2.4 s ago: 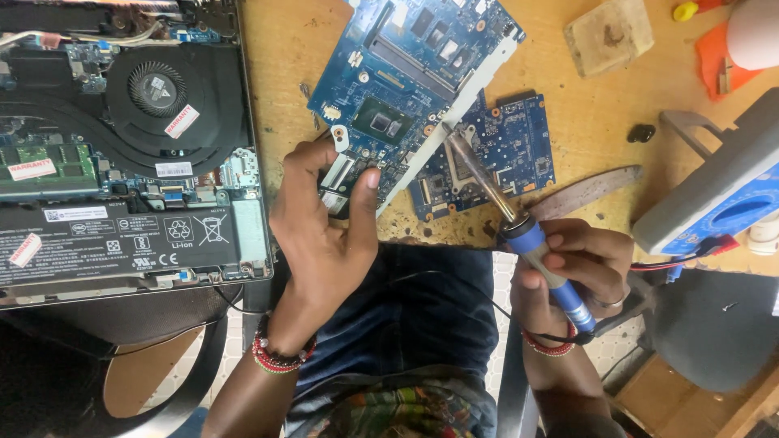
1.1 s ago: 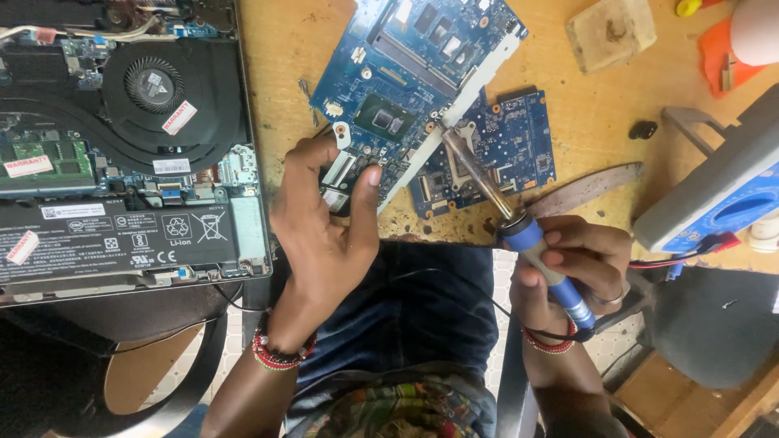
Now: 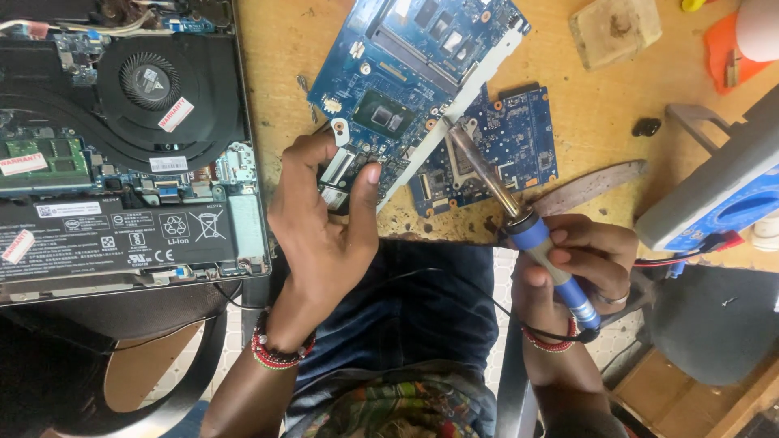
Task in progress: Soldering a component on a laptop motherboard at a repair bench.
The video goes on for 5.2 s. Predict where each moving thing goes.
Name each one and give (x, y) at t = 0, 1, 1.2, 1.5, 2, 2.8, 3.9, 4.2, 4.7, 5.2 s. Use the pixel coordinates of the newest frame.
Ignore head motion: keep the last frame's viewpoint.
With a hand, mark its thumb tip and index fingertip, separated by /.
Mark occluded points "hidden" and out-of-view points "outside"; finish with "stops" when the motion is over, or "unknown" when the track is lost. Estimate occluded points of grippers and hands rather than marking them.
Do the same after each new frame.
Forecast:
right hand: (534, 268)/(566, 260) (536, 269)/(567, 258) (534, 268)/(565, 257) (534, 267)/(567, 257) (540, 269)/(572, 258) (538, 265)/(568, 251) (546, 270)/(574, 251) (549, 273)/(574, 253) (549, 273)/(573, 247) (543, 266)/(569, 251)

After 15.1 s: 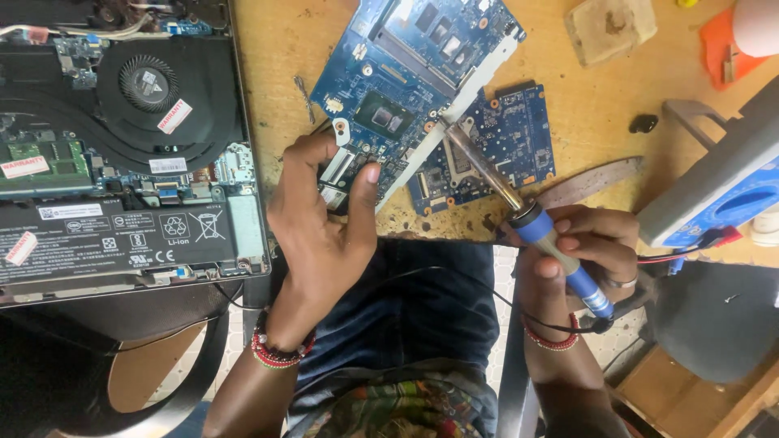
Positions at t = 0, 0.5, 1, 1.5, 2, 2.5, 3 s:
blue-handled soldering iron: (527, 217) (526, 216) (528, 217) (530, 216) (530, 216) (579, 193) (556, 198)
right hand: (546, 263)/(571, 245) (546, 266)/(570, 248) (547, 265)/(573, 248) (553, 269)/(574, 247) (554, 269)/(577, 247) (573, 259)/(607, 244) (558, 251)/(585, 237)

